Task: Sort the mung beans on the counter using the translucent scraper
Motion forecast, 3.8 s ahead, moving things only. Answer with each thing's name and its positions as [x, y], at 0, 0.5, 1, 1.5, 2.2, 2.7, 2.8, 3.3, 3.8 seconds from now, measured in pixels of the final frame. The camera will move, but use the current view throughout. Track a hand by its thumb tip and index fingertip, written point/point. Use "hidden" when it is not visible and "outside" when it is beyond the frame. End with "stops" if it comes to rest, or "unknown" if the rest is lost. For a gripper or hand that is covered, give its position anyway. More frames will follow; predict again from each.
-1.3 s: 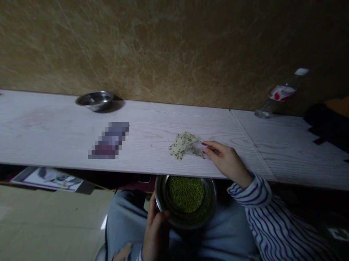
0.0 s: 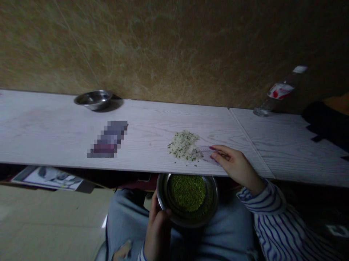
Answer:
translucent plastic scraper: [206, 153] [211, 157] [204, 163] [210, 163] [208, 167] stops
right hand: [211, 154]/[207, 149] [216, 158]/[213, 153] [213, 164]/[207, 158] [220, 165]/[214, 159] [219, 168]/[213, 163] [218, 165]/[212, 159] stops

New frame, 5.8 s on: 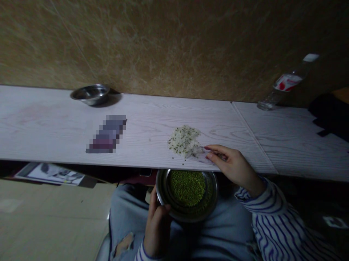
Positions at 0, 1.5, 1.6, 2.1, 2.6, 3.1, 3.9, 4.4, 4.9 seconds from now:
steel bowl of mung beans: [187, 193] [184, 192] [182, 193] [172, 192] [185, 201] [189, 202] [191, 200] stops
translucent plastic scraper: [201, 153] [194, 153] [191, 153] [180, 161] [208, 160] [231, 161] [211, 146] [203, 150] [201, 156]
left hand: [168, 201]/[161, 180] [164, 202]/[157, 180] [163, 202]/[156, 180] [152, 204]/[145, 181] [161, 212]/[156, 189] [169, 214]/[162, 191] [168, 207]/[164, 188] [167, 204]/[162, 185] [169, 207]/[164, 184]
right hand: [208, 153]/[202, 148] [201, 155]/[196, 149] [198, 154]/[193, 147] [188, 159]/[181, 153] [217, 161]/[212, 154] [241, 165]/[234, 156] [219, 148]/[215, 143] [211, 151]/[207, 146] [209, 157]/[204, 151]

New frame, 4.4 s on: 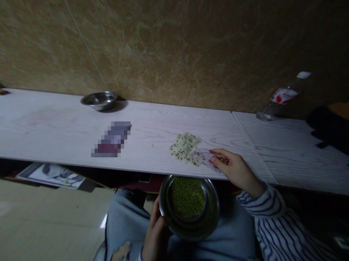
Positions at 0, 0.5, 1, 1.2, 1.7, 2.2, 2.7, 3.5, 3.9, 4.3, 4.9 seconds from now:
translucent plastic scraper: [204, 157] [202, 163] [208, 169] [203, 169] [192, 155] [203, 151] [203, 158] [209, 162] [211, 159] [205, 161] [208, 165]
right hand: [211, 158]/[207, 153] [209, 164]/[204, 158] [217, 168]/[211, 164] [212, 168]/[205, 163] [200, 155]/[193, 150] [210, 152]/[206, 146] [211, 158]/[206, 153] [217, 163]/[213, 158] [218, 161]/[214, 155] [213, 163]/[208, 157] [218, 166]/[213, 160]

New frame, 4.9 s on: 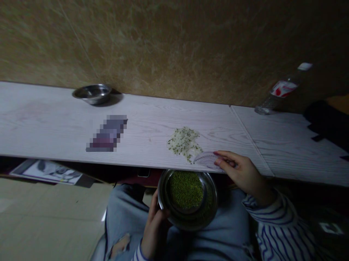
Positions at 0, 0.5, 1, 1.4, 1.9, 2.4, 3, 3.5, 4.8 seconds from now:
translucent plastic scraper: [206, 159] [203, 160] [205, 158] [202, 158] [202, 159] [199, 156] [201, 160] [199, 161] [207, 150]
right hand: [216, 160]/[211, 154] [213, 160]/[208, 154] [213, 158]/[209, 152] [211, 158]/[206, 153] [211, 159]/[207, 154] [207, 156]/[202, 151] [211, 159]/[204, 154] [209, 160]/[202, 155] [213, 150]/[209, 145]

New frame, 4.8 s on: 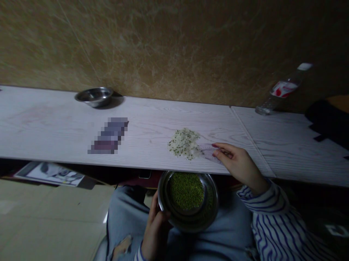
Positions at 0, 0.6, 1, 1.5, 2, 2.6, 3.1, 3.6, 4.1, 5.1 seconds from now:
translucent plastic scraper: [208, 151] [203, 157] [205, 161] [205, 159] [203, 159] [203, 162] [201, 163] [203, 161] [205, 160] [202, 157]
right hand: [214, 152]/[210, 146] [211, 158]/[206, 152] [214, 161]/[209, 155] [213, 159]/[208, 154] [211, 159]/[206, 154] [212, 162]/[206, 157] [210, 163]/[205, 157] [212, 162]/[207, 156] [214, 160]/[209, 154] [210, 159]/[205, 153]

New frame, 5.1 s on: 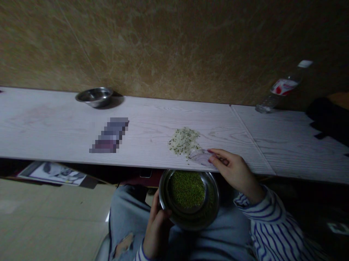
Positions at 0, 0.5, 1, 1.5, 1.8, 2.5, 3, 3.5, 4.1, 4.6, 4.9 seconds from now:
right hand: [210, 157]/[205, 151] [213, 153]/[208, 147] [212, 155]/[208, 149] [212, 159]/[208, 153] [211, 158]/[207, 152] [210, 158]/[205, 152] [208, 150]/[203, 144] [207, 153]/[203, 148] [211, 157]/[206, 151] stops

